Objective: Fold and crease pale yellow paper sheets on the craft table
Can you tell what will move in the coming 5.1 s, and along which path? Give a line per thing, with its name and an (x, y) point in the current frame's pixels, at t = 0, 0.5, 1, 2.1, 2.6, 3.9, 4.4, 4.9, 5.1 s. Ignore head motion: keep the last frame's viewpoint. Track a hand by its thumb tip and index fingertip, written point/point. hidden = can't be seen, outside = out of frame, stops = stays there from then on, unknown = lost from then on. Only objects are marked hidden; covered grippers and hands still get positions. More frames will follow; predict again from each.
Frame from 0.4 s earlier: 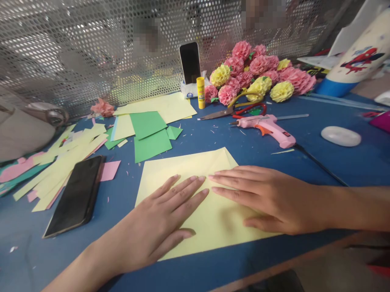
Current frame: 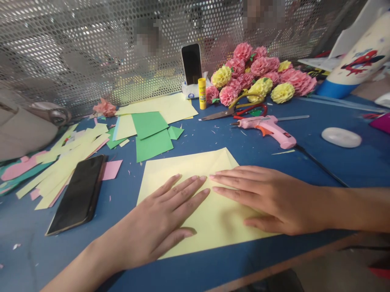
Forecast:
pale yellow paper sheet: (214, 217) (215, 216) (215, 216) (213, 210) (217, 212) (225, 217) (220, 206) (233, 232) (227, 274)
left hand: (193, 234)/(210, 194) (194, 234)/(210, 193) (193, 235)/(211, 196) (201, 258)/(229, 237) (207, 259)/(228, 235) (177, 232)/(211, 209) (146, 216)/(148, 178) (165, 183)/(168, 187) (185, 184)/(176, 183)
right hand: (243, 226)/(215, 191) (246, 232)/(215, 192) (247, 234)/(216, 193) (241, 222)/(211, 185) (187, 204)/(169, 188) (264, 176)/(248, 170) (234, 205)/(232, 177) (242, 200)/(254, 203) (266, 266)/(285, 255)

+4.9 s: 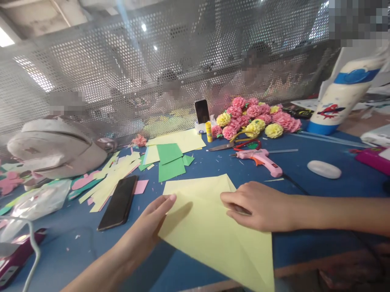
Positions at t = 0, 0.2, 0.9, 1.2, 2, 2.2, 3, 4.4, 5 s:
pale yellow paper sheet: (222, 234) (211, 248) (220, 257) (216, 259) (212, 255) (210, 248) (218, 246) (209, 224) (208, 214)
left hand: (180, 194)/(181, 199) (191, 193)/(186, 195) (212, 203)/(209, 205) (207, 209)/(208, 215) (200, 212)/(201, 223) (200, 206)/(199, 212) (195, 210)/(185, 216) (176, 187)/(175, 187) (177, 189)/(175, 194)
right hand: (231, 213)/(239, 215) (233, 245)/(246, 240) (213, 212)/(224, 215) (210, 213)/(225, 220) (207, 216)/(217, 225) (206, 212)/(214, 214) (217, 206)/(227, 205) (220, 179)/(225, 181) (219, 182)/(218, 180)

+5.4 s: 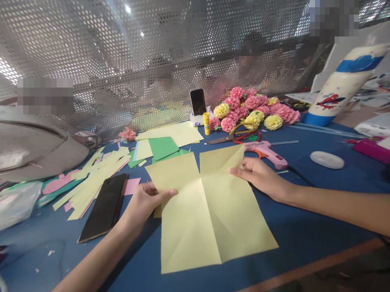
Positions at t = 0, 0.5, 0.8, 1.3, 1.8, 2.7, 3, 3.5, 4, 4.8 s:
pale yellow paper sheet: (210, 207) (208, 198) (207, 195) (208, 189) (207, 183) (209, 177) (209, 174) (207, 173) (210, 175) (226, 170)
left hand: (178, 190)/(176, 191) (176, 185)/(176, 181) (179, 191)/(177, 189) (181, 194)/(179, 188) (179, 191)/(178, 189) (180, 192)/(177, 175) (177, 189)/(175, 187) (177, 187)/(175, 183) (182, 197)/(176, 181) (178, 192)/(176, 187)
right hand: (227, 173)/(222, 168) (226, 180)/(222, 177) (227, 180)/(223, 174) (228, 170)/(224, 173) (226, 178)/(221, 173) (225, 178)/(226, 181) (225, 184)/(224, 180) (226, 173)/(218, 164) (227, 168)/(222, 162) (231, 162)/(227, 157)

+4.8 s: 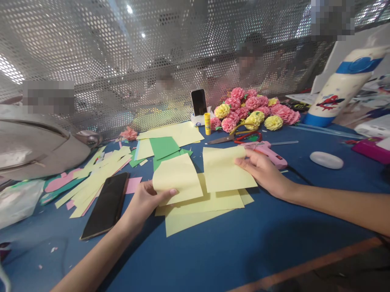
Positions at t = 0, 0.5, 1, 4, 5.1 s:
pale yellow paper sheet: (227, 169) (233, 176) (249, 175) (209, 200) (209, 202)
pale yellow paper half-sheet: (178, 178) (158, 176) (152, 182) stops
left hand: (179, 190)/(177, 186) (157, 179)/(157, 165) (130, 175)/(133, 161) unknown
right hand: (232, 161)/(228, 157) (235, 167)/(227, 161) (250, 159)/(239, 155) (250, 203)/(226, 200) (250, 204)/(228, 200)

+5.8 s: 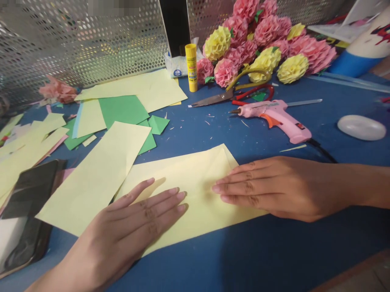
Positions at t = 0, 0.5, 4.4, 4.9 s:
pale yellow paper sheet: (195, 207) (195, 206) (201, 202) (203, 202)
right hand: (260, 208)/(224, 202) (261, 210)/(225, 202) (261, 198)/(227, 196) (262, 191)/(229, 192)

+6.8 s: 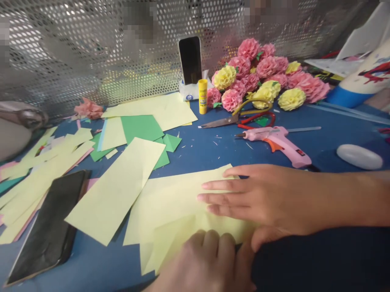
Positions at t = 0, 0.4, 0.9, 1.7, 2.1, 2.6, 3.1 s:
left hand: (254, 274)/(246, 237) (255, 271)/(248, 229) (228, 249)/(247, 234) (250, 268)/(248, 230) (250, 270)/(254, 233) (198, 253)/(210, 215) (193, 236)/(202, 211)
right hand: (242, 240)/(210, 211) (203, 224)/(174, 220) (174, 227)/(154, 228) (262, 223)/(223, 211) (304, 217)/(260, 201) (266, 235)/(244, 205) (263, 225)/(250, 207)

